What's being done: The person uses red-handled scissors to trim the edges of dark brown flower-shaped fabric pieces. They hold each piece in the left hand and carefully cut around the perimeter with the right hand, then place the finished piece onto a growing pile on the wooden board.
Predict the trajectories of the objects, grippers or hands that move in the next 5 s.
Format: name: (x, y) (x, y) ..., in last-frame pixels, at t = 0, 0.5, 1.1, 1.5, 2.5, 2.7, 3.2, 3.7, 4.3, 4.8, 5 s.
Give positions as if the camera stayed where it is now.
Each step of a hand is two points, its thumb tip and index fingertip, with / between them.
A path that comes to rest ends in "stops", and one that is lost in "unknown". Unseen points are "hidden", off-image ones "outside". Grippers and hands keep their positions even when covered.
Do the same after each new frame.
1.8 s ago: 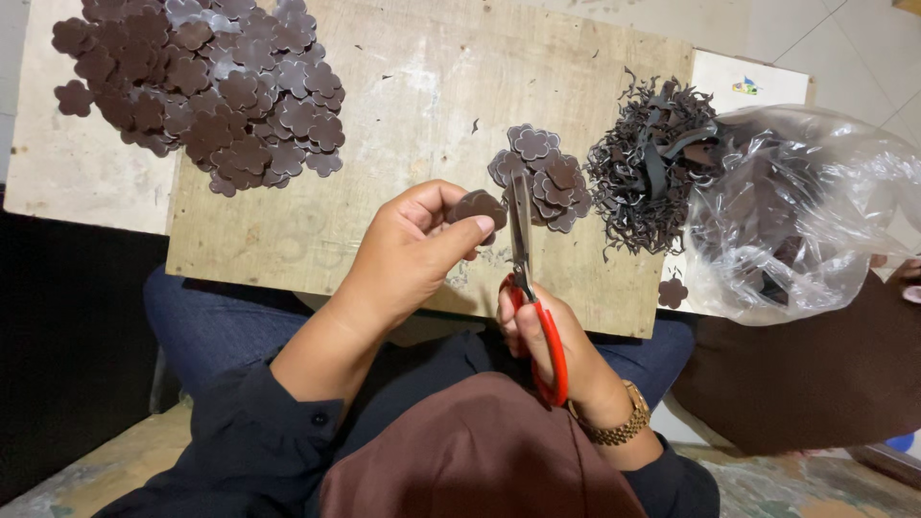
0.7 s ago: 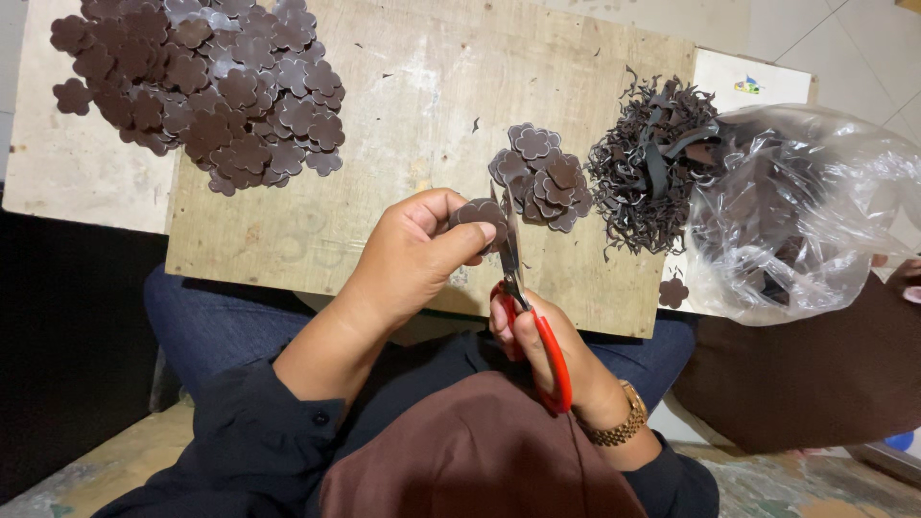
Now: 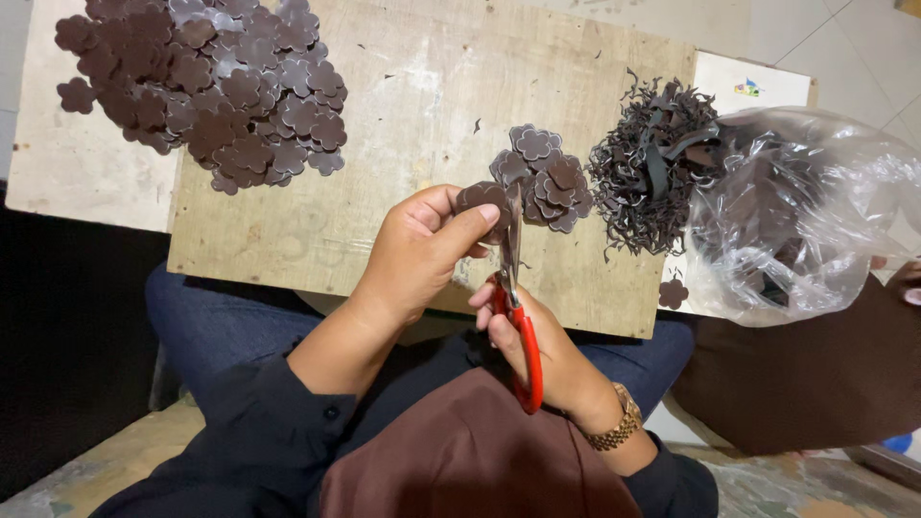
red-handled scissors: (511, 292) (516, 282) (525, 273) (524, 273) (515, 284) stops
left hand: (486, 213)/(490, 218) (484, 200)/(486, 205) (497, 197)/(499, 205) (495, 202)/(497, 207) (491, 219)/(488, 229) (488, 221)/(483, 234) (491, 221)/(488, 228) (491, 215)/(494, 222) (493, 220)/(494, 227) (497, 225)/(496, 240) (493, 227)/(499, 234)
right hand: (490, 321)/(477, 306) (543, 329)/(485, 305) (544, 312)/(499, 318) (538, 300)/(506, 326) (534, 348)/(490, 325) (533, 346)/(486, 312) (530, 322)/(499, 329) (536, 333)/(481, 319) (529, 317)/(488, 327) (521, 333)/(482, 321) (529, 329)/(490, 324)

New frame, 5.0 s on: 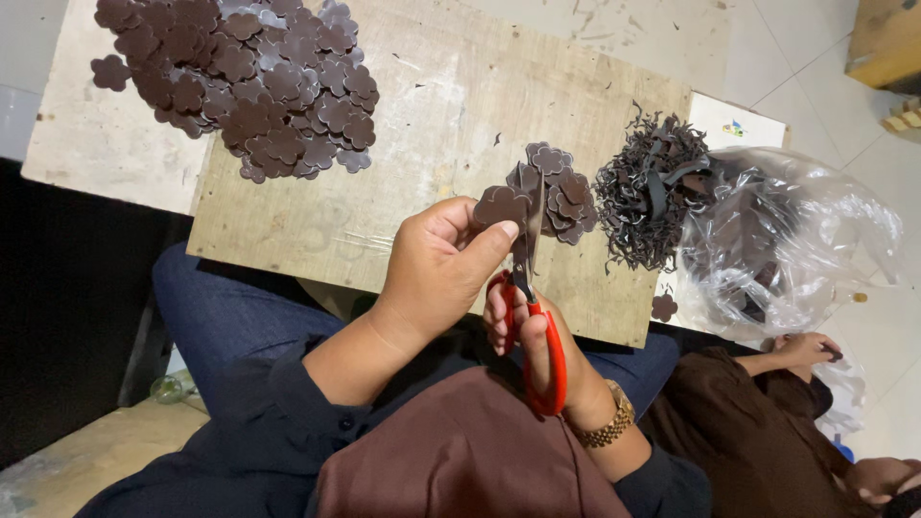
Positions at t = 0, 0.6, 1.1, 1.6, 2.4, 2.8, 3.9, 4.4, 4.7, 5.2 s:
dark brown flower-shaped fabric piece: (501, 211) (495, 212) (495, 211) (497, 215) (499, 226) (510, 244) (512, 246) (523, 249) (518, 246) (501, 236)
left hand: (505, 230)/(509, 237) (499, 227)/(508, 230) (497, 225)/(508, 233) (502, 231)/(507, 238) (504, 231)/(501, 228) (512, 249)/(509, 252) (511, 246)/(513, 252) (520, 247)/(516, 258) (513, 245)/(513, 249) (502, 237)/(499, 233)
right hand: (538, 320)/(495, 319) (539, 325)/(505, 331) (530, 319)/(503, 331) (535, 321)/(502, 328) (542, 335)/(499, 330) (561, 343)/(491, 330) (545, 319)/(500, 323) (550, 326)/(502, 326) (545, 319)/(506, 326) (530, 314)/(509, 330)

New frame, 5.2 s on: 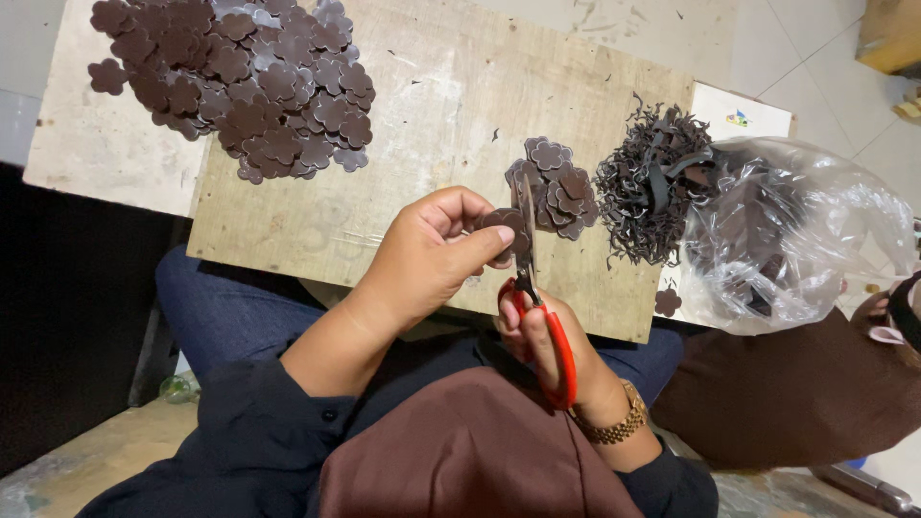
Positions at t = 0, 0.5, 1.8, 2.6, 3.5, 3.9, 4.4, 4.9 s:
dark brown flower-shaped fabric piece: (502, 233) (489, 235) (490, 217) (490, 219) (488, 217) stops
left hand: (503, 234)/(500, 231) (492, 230)/(494, 236) (501, 227)/(511, 227) (502, 229)/(506, 238) (494, 228)/(507, 226) (489, 221)/(497, 226) (494, 229)/(502, 234) (488, 222)/(490, 231)
right hand: (532, 311)/(511, 327) (530, 326)/(487, 322) (523, 313)/(487, 312) (522, 312)/(483, 309) (526, 312)/(503, 329) stops

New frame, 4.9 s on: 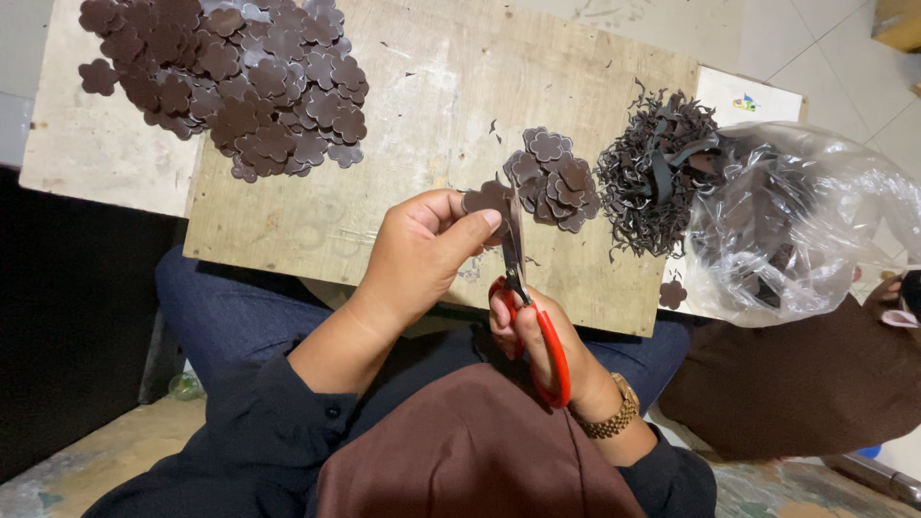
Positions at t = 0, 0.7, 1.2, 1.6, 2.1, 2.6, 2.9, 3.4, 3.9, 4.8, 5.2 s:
right hand: (526, 311)/(502, 326) (527, 310)/(504, 326) (524, 305)/(500, 319) (515, 309)/(496, 316) (497, 310)/(489, 313) (498, 309)/(491, 315) (496, 308)/(489, 314) (490, 312)/(490, 312) stops

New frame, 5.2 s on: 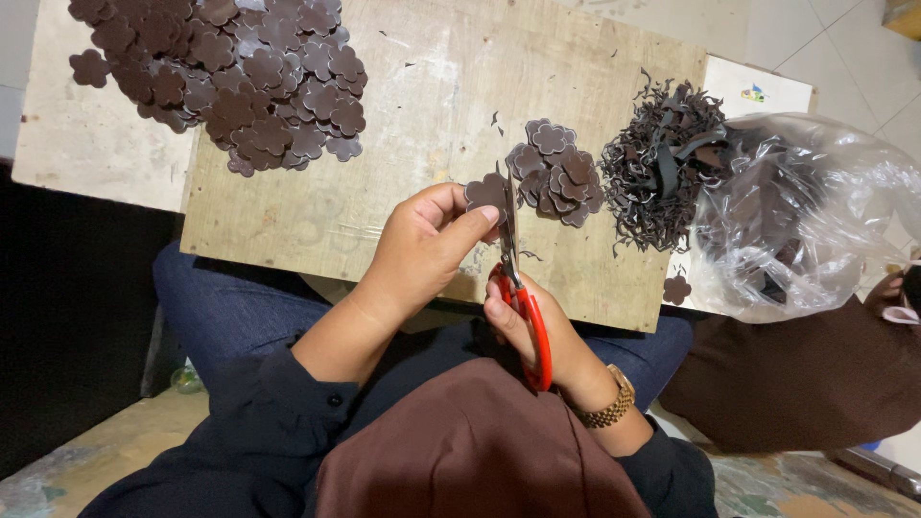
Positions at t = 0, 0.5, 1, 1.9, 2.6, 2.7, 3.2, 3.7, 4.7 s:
dark brown flower-shaped fabric piece: (486, 199) (486, 197) (484, 199) (486, 199) (490, 210) (491, 212) (497, 215) (504, 211) (505, 220)
left hand: (487, 213)/(487, 223) (488, 212)/(488, 220) (486, 215)/(486, 222) (487, 215)/(485, 222) (487, 222)/(493, 228) (488, 224)/(496, 228) (497, 226)/(498, 236) (494, 218)/(489, 215) (500, 227)/(494, 218)
right hand: (489, 302)/(490, 303) (489, 300)/(490, 304) (487, 301)/(490, 306) (492, 295)/(488, 304) (516, 311)/(484, 314) (518, 312)/(483, 312) (523, 319)/(493, 319) (531, 322)/(494, 318) (540, 334)/(481, 299)

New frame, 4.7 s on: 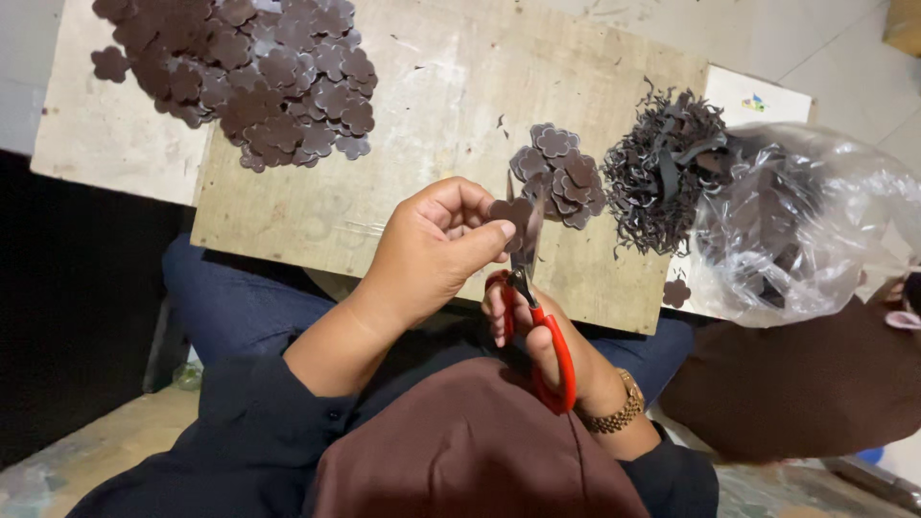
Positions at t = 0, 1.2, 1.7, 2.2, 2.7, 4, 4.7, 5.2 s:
dark brown flower-shaped fabric piece: (511, 222) (521, 238) (521, 244) (529, 241) (520, 238) (488, 224) (489, 229) (487, 220)
left hand: (505, 228)/(499, 219) (520, 248)/(514, 251) (512, 229)/(511, 231) (517, 239)/(511, 242) (510, 234)/(508, 230) (497, 224)/(497, 219) (500, 229)/(494, 220) (493, 227)/(487, 191)
right hand: (544, 334)/(485, 300) (554, 328)/(491, 307) (556, 337)/(487, 309) (553, 309)/(506, 314) (546, 307)/(516, 322) (534, 325)/(489, 313) (536, 316)/(500, 324) (530, 315)/(502, 324)

